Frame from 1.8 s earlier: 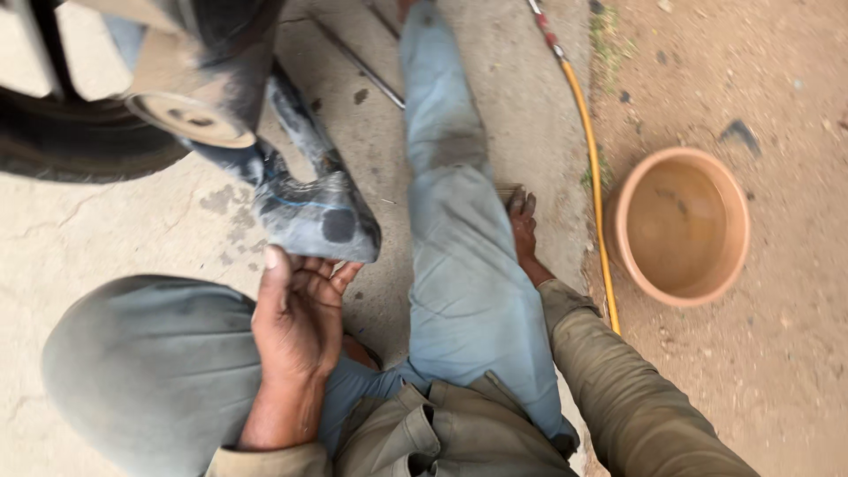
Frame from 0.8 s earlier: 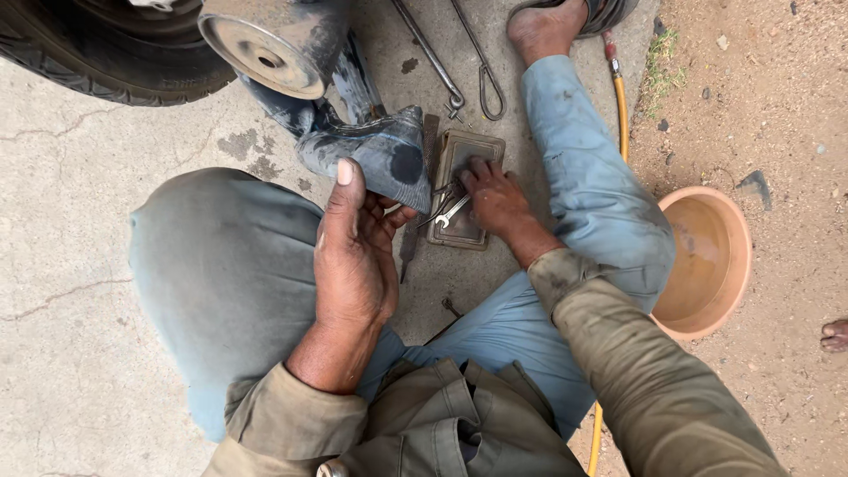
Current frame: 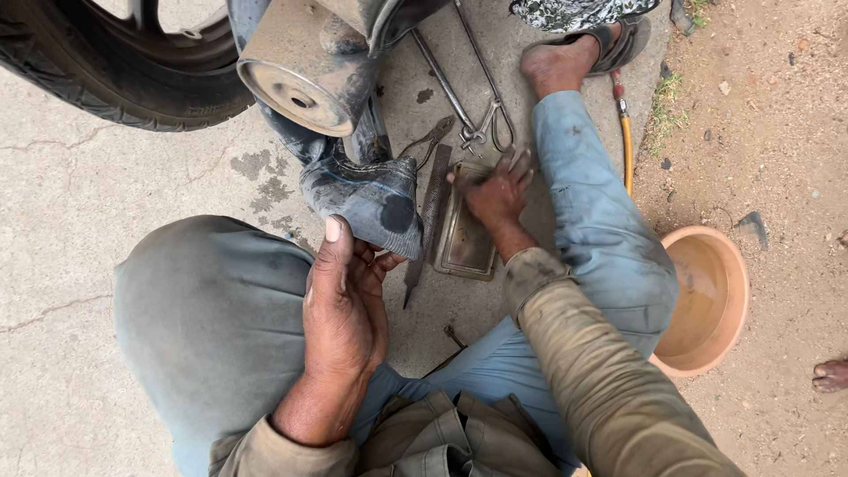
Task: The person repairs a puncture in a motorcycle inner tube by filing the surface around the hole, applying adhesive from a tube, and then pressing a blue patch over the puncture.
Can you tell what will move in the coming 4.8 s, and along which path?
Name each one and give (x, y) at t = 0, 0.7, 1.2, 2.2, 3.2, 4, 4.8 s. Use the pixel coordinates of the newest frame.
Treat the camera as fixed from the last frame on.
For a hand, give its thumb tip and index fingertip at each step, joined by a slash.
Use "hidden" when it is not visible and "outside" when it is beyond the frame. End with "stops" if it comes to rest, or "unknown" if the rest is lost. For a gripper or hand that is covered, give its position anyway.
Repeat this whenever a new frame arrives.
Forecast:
grey rubber inner tube: (358, 193) (370, 211) (361, 218) (342, 227) (322, 226) stops
hinged repair kit box: (466, 225) (478, 271) (479, 248) (450, 284) stops
small silver wrench: (482, 126) (506, 134) stops
red and white adhesive tube: hidden hidden (482, 268) (564, 221) (415, 285) (403, 291) (404, 297)
small black tube cap: hidden hidden hidden hidden (492, 295) (466, 308) (467, 322)
flat metal file: (428, 223) (407, 275) (400, 300) stops
left hand: (327, 230)/(372, 224) (332, 236)/(376, 225) (327, 244)/(366, 228) (324, 256)/(358, 247) (376, 285)/(354, 234) (351, 269)/(350, 235) (352, 269)/(347, 232)
right hand: (453, 177)/(514, 142) (421, 271)/(421, 210) (481, 244)/(484, 238) (588, 222)/(579, 211) (514, 258)/(492, 273) (466, 326)/(483, 285) (467, 333)/(472, 312)

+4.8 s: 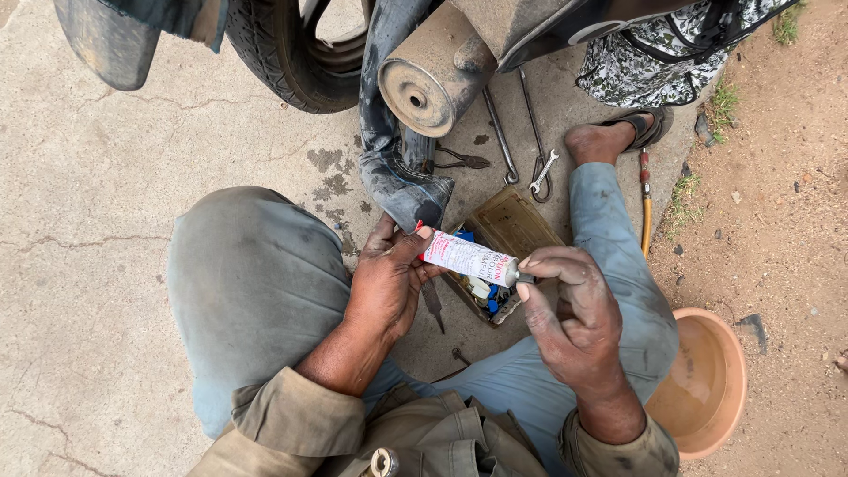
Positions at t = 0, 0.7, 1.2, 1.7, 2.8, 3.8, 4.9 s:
grey rubber inner tube: (401, 189) (404, 189) (404, 172) (414, 178) (410, 178) (419, 179) (429, 178)
red and white adhesive tube: (466, 257) (475, 281) (550, 168) (534, 157) (524, 166) (570, 150) (419, 234)
small black tube cap: (526, 280) hidden hidden hidden hidden hidden (513, 258)
left hand: (422, 229)/(418, 201) (427, 226)/(429, 207) (398, 167)/(418, 190) (402, 184)/(431, 189) (402, 191)/(430, 195) (408, 193)/(436, 197) (454, 241)/(445, 205)
right hand: (522, 291)/(534, 269) (481, 280)/(471, 283) (568, 167)/(560, 166) (531, 163)/(541, 160) (525, 171)/(529, 170) (602, 148)/(582, 137) (528, 247)/(508, 256)

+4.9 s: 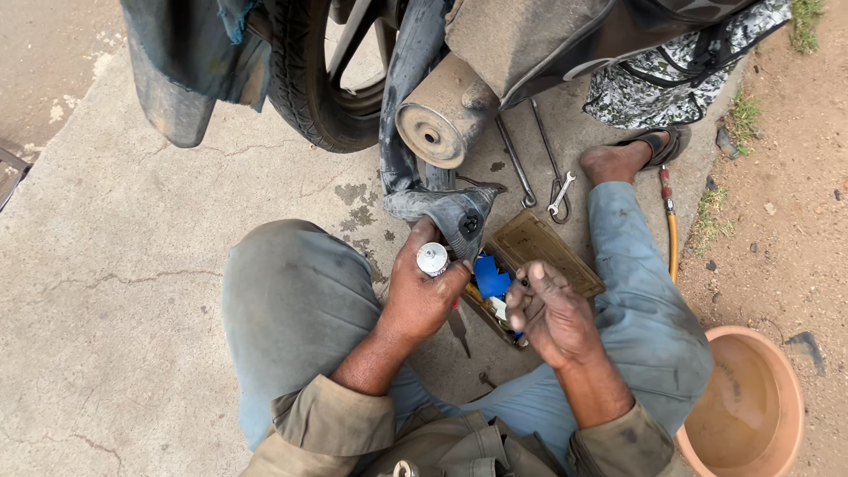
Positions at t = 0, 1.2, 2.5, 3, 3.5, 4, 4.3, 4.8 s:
grey rubber inner tube: (441, 209) (430, 209) (434, 211) (410, 208) (421, 212) (426, 212) (429, 213) (432, 214)
red and white adhesive tube: (433, 261) (455, 273) (487, 274) (595, 248) (522, 232) (518, 241) (528, 233) (535, 238)
small black tube cap: (525, 281) hidden (533, 259) (509, 251) (449, 228) (449, 230) (457, 228) (463, 233)
left hand: (466, 267)/(457, 233) (471, 280)/(450, 232) (501, 293)/(435, 222) (394, 207)/(433, 210) (438, 240)/(436, 243) (441, 246)/(441, 244) (445, 249)/(442, 246) (448, 250)/(448, 247)
right hand: (538, 271)/(520, 279) (474, 291)/(460, 266) (508, 276)/(519, 258) (540, 266)/(554, 231) (481, 246)/(481, 215) (475, 251)/(474, 218) (483, 242)/(488, 213) (492, 249)/(493, 218)

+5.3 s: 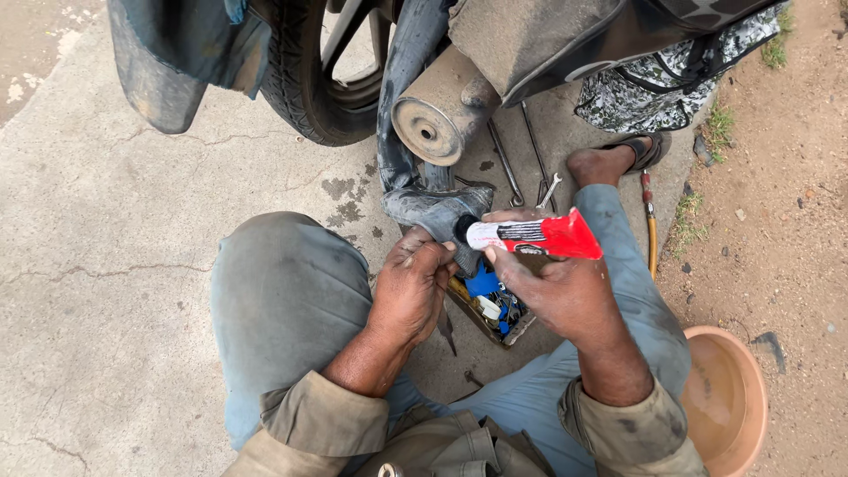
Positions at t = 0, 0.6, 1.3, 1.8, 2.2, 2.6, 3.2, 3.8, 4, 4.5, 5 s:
left hand: (446, 247)/(448, 243) (446, 245)/(440, 252) (444, 246)/(444, 246) (450, 248)/(447, 250) (446, 248)/(446, 249) (449, 249)/(444, 255) (448, 248)/(444, 253) (451, 242)/(446, 252) (399, 221)/(440, 248) (374, 217)/(436, 247) (377, 219)/(438, 244)
right hand: (490, 253)/(489, 221) (503, 245)/(504, 216) (496, 255)/(500, 221) (480, 253)/(482, 220) (503, 243)/(505, 208) (484, 262)/(487, 233) (479, 257)/(479, 231) (490, 242)/(492, 209) (494, 250)/(495, 222) (488, 262)/(491, 229) (483, 256)/(485, 225)

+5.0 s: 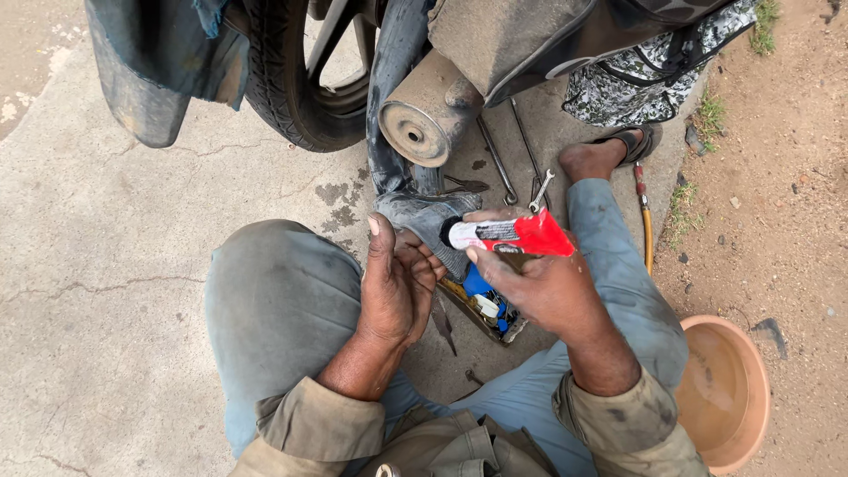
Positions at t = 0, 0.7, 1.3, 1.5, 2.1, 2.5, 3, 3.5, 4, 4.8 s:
red and white adhesive tube: (511, 235) (567, 208) (553, 214) (559, 199) (524, 215) (532, 229) (525, 242) (537, 231) (648, 192) (617, 183)
small black tube cap: (445, 235) (470, 221) (448, 237) (450, 237) (454, 237) (457, 237) (496, 252) (533, 265) (567, 278) (517, 267)
left hand: (367, 222)/(429, 245) (370, 222)/(430, 240) (369, 215)/(435, 237) (372, 221)/(436, 244) (424, 225)/(438, 252) (421, 222)/(436, 250) (425, 221)/(440, 248) (420, 223)/(438, 247) stops
right hand: (474, 256)/(474, 225) (499, 235)/(500, 209) (473, 249)/(478, 222) (487, 231)/(490, 203) (475, 250)/(472, 221) (487, 256)/(486, 218) (484, 270)/(482, 235) (483, 267)/(480, 237) (613, 238)/(580, 229) (554, 210)/(543, 205)

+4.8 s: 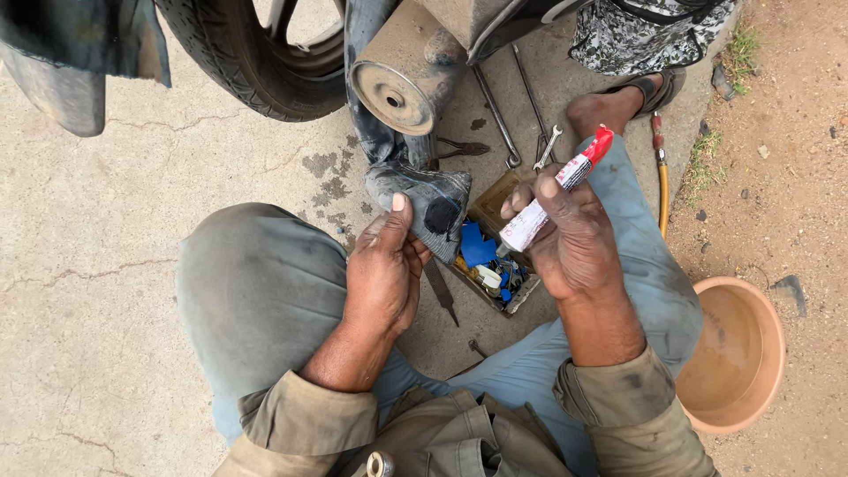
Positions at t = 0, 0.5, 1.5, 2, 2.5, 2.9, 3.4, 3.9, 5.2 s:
grey rubber inner tube: (415, 193) (405, 190) (408, 191) (407, 191) (406, 191) (420, 185) (413, 177) (401, 175) (414, 177)
red and white adhesive tube: (556, 189) (371, 237) hidden hidden (536, 224) (517, 238) (485, 227) stops
small black tube cap: (502, 250) (434, 225) hidden hidden (527, 261) (515, 256) (507, 253) stops
left hand: (394, 204)/(419, 216) (394, 197)/(410, 225) (392, 198)/(412, 223) (393, 199)/(416, 228) (381, 204)/(411, 216) (391, 194)/(422, 202) (374, 175)/(408, 192) (359, 176)/(401, 185) (374, 180)/(414, 179)
right hand: (544, 182)/(534, 177) (477, 213)/(491, 175) (467, 232)/(480, 198) (476, 225)/(486, 192) (559, 206)/(552, 179) (495, 252)/(511, 229) (512, 274)/(511, 274) (507, 282)/(505, 282) (559, 238)/(566, 213)

